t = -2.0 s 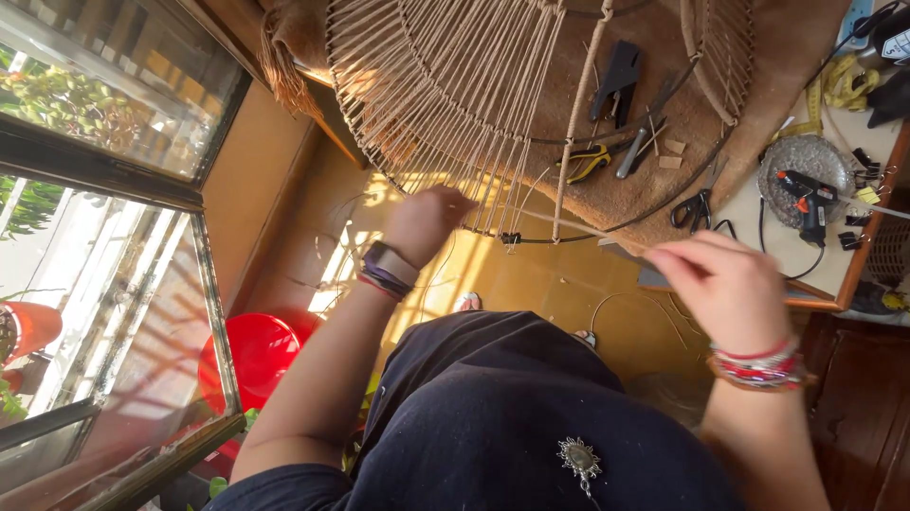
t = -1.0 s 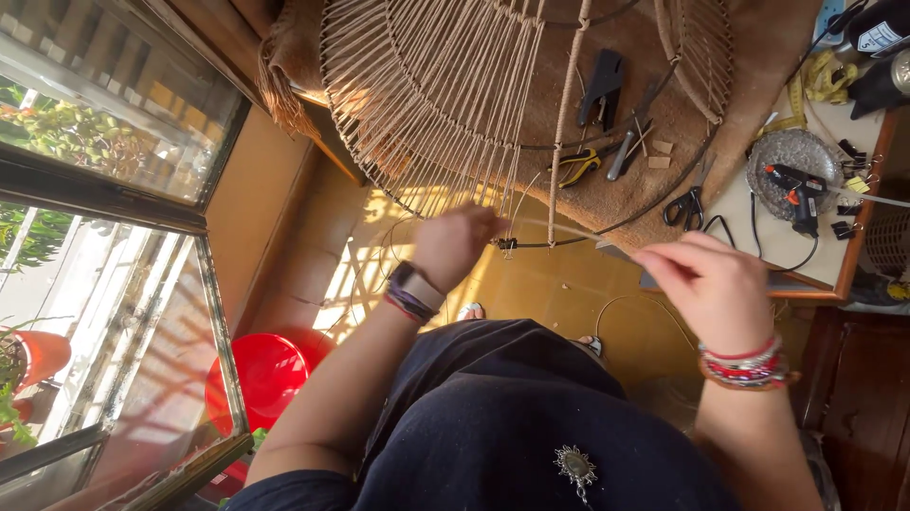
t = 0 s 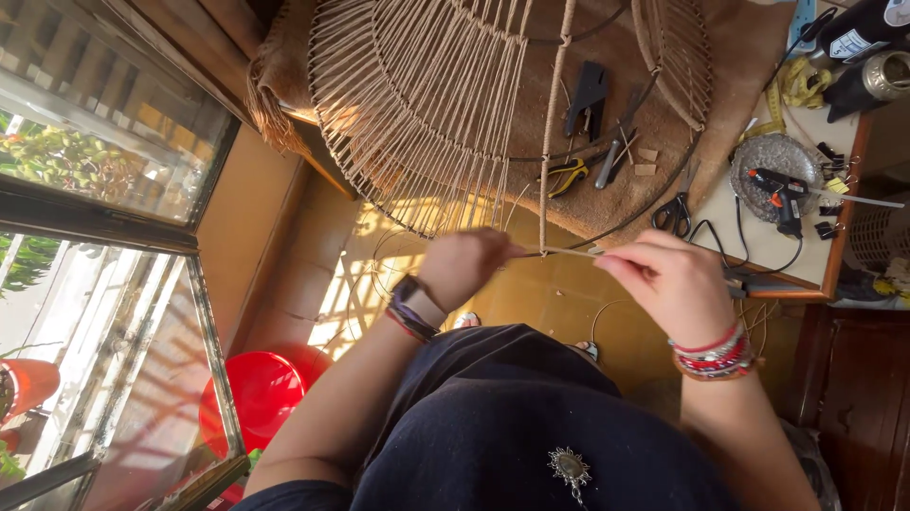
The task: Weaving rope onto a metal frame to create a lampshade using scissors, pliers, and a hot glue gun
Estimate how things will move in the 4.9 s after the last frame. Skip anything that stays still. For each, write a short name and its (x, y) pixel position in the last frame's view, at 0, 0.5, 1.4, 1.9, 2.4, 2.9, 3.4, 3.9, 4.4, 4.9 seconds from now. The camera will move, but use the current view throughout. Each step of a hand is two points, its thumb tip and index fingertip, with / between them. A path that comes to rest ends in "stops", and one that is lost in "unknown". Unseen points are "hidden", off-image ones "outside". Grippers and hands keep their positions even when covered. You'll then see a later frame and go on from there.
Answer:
black-handled scissors: (678, 209) (678, 209) (678, 209) (678, 209) (678, 209) (672, 203) (715, 203) (709, 341) (726, 270) (693, 198)
long strand of tan rope: (560, 251) (566, 260) (586, 254) (643, 291) (681, 255) (638, 255) (623, 254) (676, 320) (677, 271) (625, 168)
left hand: (521, 254)/(504, 251) (554, 271)/(537, 266) (469, 232)/(452, 212) (419, 242)/(402, 222) (423, 251)/(407, 256) (626, 254)/(612, 266) (607, 253)/(614, 271) (665, 314)/(665, 330) (667, 278)/(669, 291) (626, 181)/(635, 180)
right hand: (605, 259)/(605, 258) (588, 256)/(588, 257) (644, 274)/(647, 274) (717, 304)/(718, 309) (757, 278)/(755, 286) (656, 223)/(669, 216) (690, 235)/(697, 219) (669, 365)/(661, 352) (686, 300)/(708, 281) (656, 225)/(675, 222)

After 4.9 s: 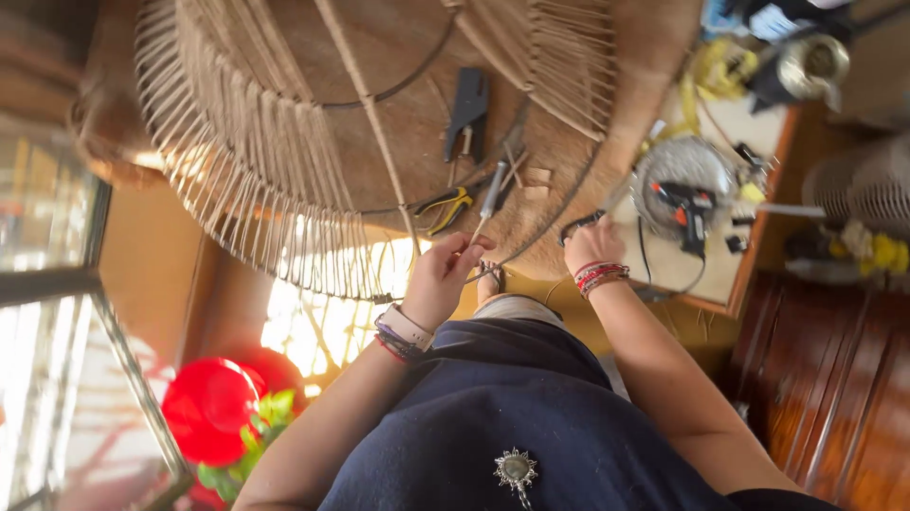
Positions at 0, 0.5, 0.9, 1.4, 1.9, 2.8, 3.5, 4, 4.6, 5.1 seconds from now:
yellow and black pliers: (449, 203) (449, 203) (449, 203) (459, 203) (460, 286) (405, 280) (436, 301) (437, 321) (464, 264) (426, 258)
long strand of tan rope: (478, 231) (428, 227) (387, 241) (337, 270) (332, 271) (330, 265) (383, 303) (384, 333) (364, 259) (360, 266)
left hand: (479, 247)/(490, 243) (426, 234)/(437, 220) (393, 250)/(410, 239) (332, 283)/(353, 276) (304, 259)/(358, 272) (325, 273)/(348, 271) (380, 311)/(390, 303) (382, 342)/(393, 327) (385, 265)/(384, 260) (384, 269)/(382, 273)
right hand: (566, 239)/(589, 233) (450, 242)/(442, 198) (434, 241)/(441, 204) (447, 227)/(457, 213) (462, 338)/(452, 303) (433, 300)/(423, 272) (455, 298)/(442, 283) (455, 320)/(439, 305) (488, 279)/(469, 247) (455, 260)/(439, 245)

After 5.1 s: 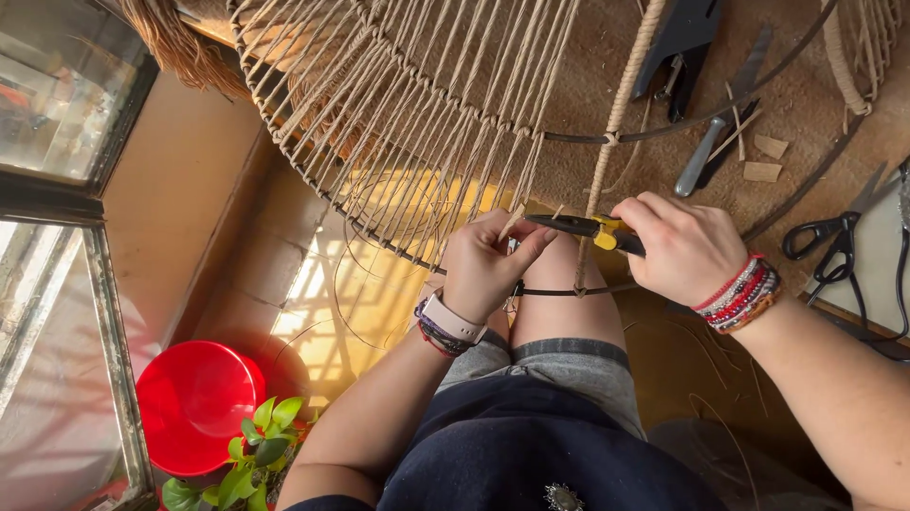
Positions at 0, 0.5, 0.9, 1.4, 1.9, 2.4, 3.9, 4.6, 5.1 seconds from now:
yellow and black pliers: (606, 231) (602, 220) (602, 212) (602, 212) (672, 213) (687, 164) (696, 147) stops
long strand of tan rope: (509, 224) (506, 227) (517, 223) (518, 220) (537, 212) (278, 175) (617, 209) (653, 224) (652, 221)
left hand: (551, 233)/(541, 241) (541, 228)/(536, 225) (540, 228)/(535, 215) (543, 225)/(539, 213) (532, 228)/(539, 180) (564, 118)/(538, 150) (669, 290)/(680, 292) (705, 283)/(711, 293) (704, 280)/(710, 288)
right hand: (638, 243)/(623, 217) (630, 234)/(622, 206) (631, 226)/(619, 195) (652, 222)/(616, 184) (685, 239)/(684, 196) (671, 190)/(724, 186) (692, 316)/(686, 318) outside outside

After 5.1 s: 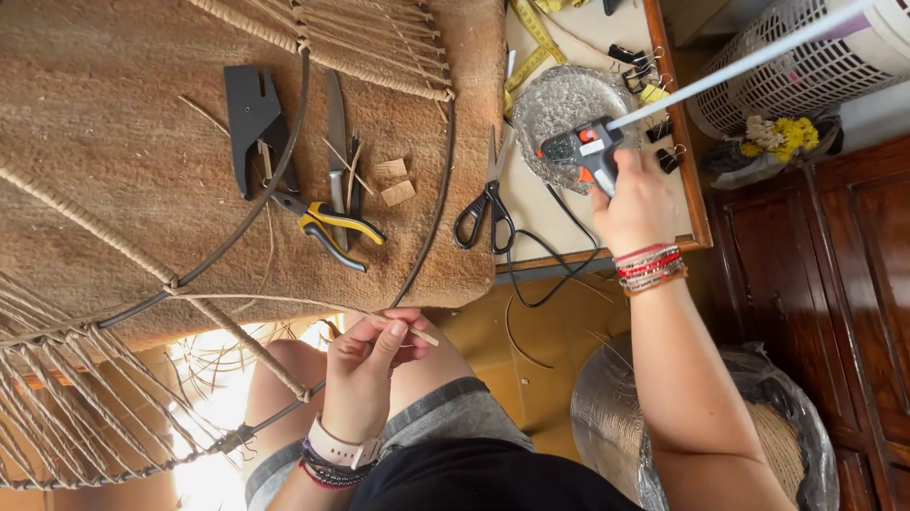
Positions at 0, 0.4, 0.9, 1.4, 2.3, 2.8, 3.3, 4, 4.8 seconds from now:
black and orange hot glue gun: (584, 146) (567, 225) (532, 318) (508, 313) (513, 310) (518, 298) (512, 306) (507, 307) (504, 305)
long strand of tan rope: (320, 305) (318, 297) (301, 287) (296, 287) (297, 282) (295, 280) (302, 277) stops
left hand: (399, 325)/(417, 323) (397, 328)/(405, 321) (407, 309)/(411, 307) (408, 309)/(412, 312) (413, 309)/(418, 309) (413, 303)/(415, 313) (418, 303)/(420, 297) stops
right hand: (597, 191)/(616, 166) (590, 251)/(585, 253) (542, 341)/(541, 360) (523, 322)/(540, 307) (526, 317)/(550, 307) (543, 323)/(552, 274) (540, 322)/(547, 284) (533, 316)/(542, 290) (533, 316)/(541, 286)

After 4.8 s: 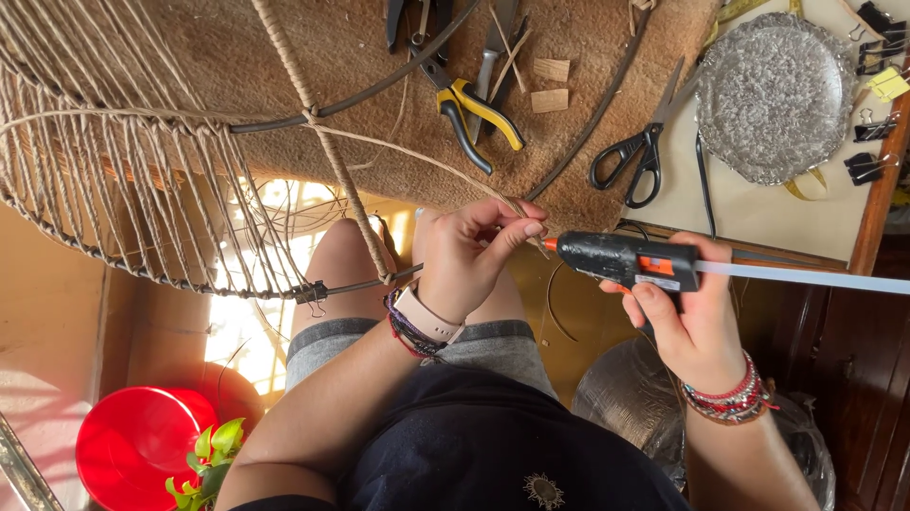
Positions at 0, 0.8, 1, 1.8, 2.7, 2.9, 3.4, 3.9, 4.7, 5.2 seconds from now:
black and orange hot glue gun: (628, 263) (690, 243) (765, 174) (749, 130) stops
long strand of tan rope: (427, 158) (432, 160) (418, 165) (415, 165) (358, 145) (361, 144) (351, 167) (343, 218) (345, 223) (345, 227)
left hand: (538, 223)/(533, 230) (535, 219)/(538, 226) (526, 228)/(513, 236) (493, 266)/(483, 213) (297, 191)/(305, 188) (315, 203)/(319, 200) (297, 273)/(297, 265) (335, 288)/(337, 269) (339, 282)/(344, 272) (342, 277)/(346, 269)
right hand: (647, 286)/(667, 258) (701, 259)/(724, 244) (783, 191)/(727, 208) (531, 250)/(523, 244) (364, 182)/(370, 193) (366, 177)/(369, 180) (347, 195)/(359, 191) (339, 229)/(354, 223) (340, 233)/(355, 227) (334, 267)/(342, 264)

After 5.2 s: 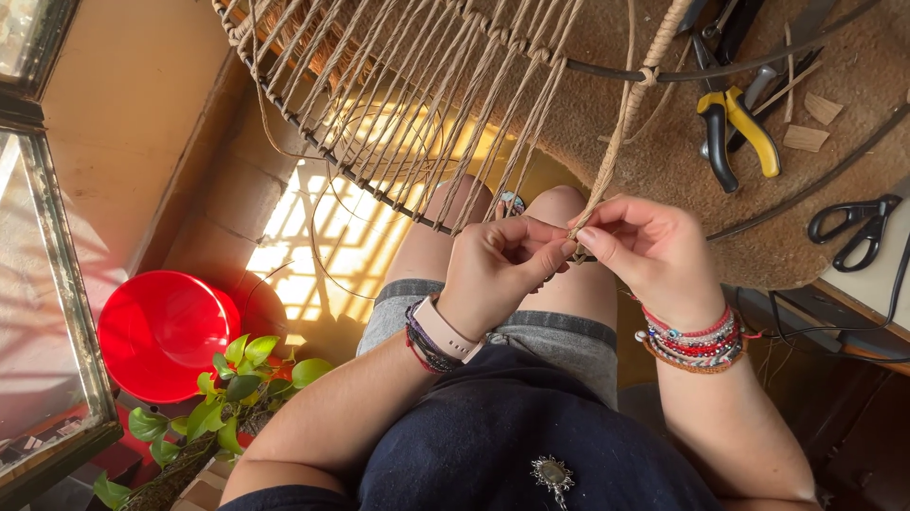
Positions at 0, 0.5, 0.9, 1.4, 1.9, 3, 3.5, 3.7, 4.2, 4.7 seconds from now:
long strand of tan rope: (594, 199) (594, 201) (595, 203) (590, 205) (594, 185) stops
left hand: (568, 247)/(568, 240) (573, 248)/(574, 243) (573, 249)/(571, 246) (569, 248)/(570, 246) (563, 245)/(554, 256) (568, 244)/(562, 242) stops
right hand: (570, 235)/(574, 234) (574, 236)/(576, 232) (575, 239)/(578, 237) (626, 215)/(615, 216) (618, 249)/(604, 265) (717, 240)/(717, 228) (652, 254)/(665, 272) (690, 228)/(671, 215) (665, 242)/(668, 234) (690, 174)/(750, 145)

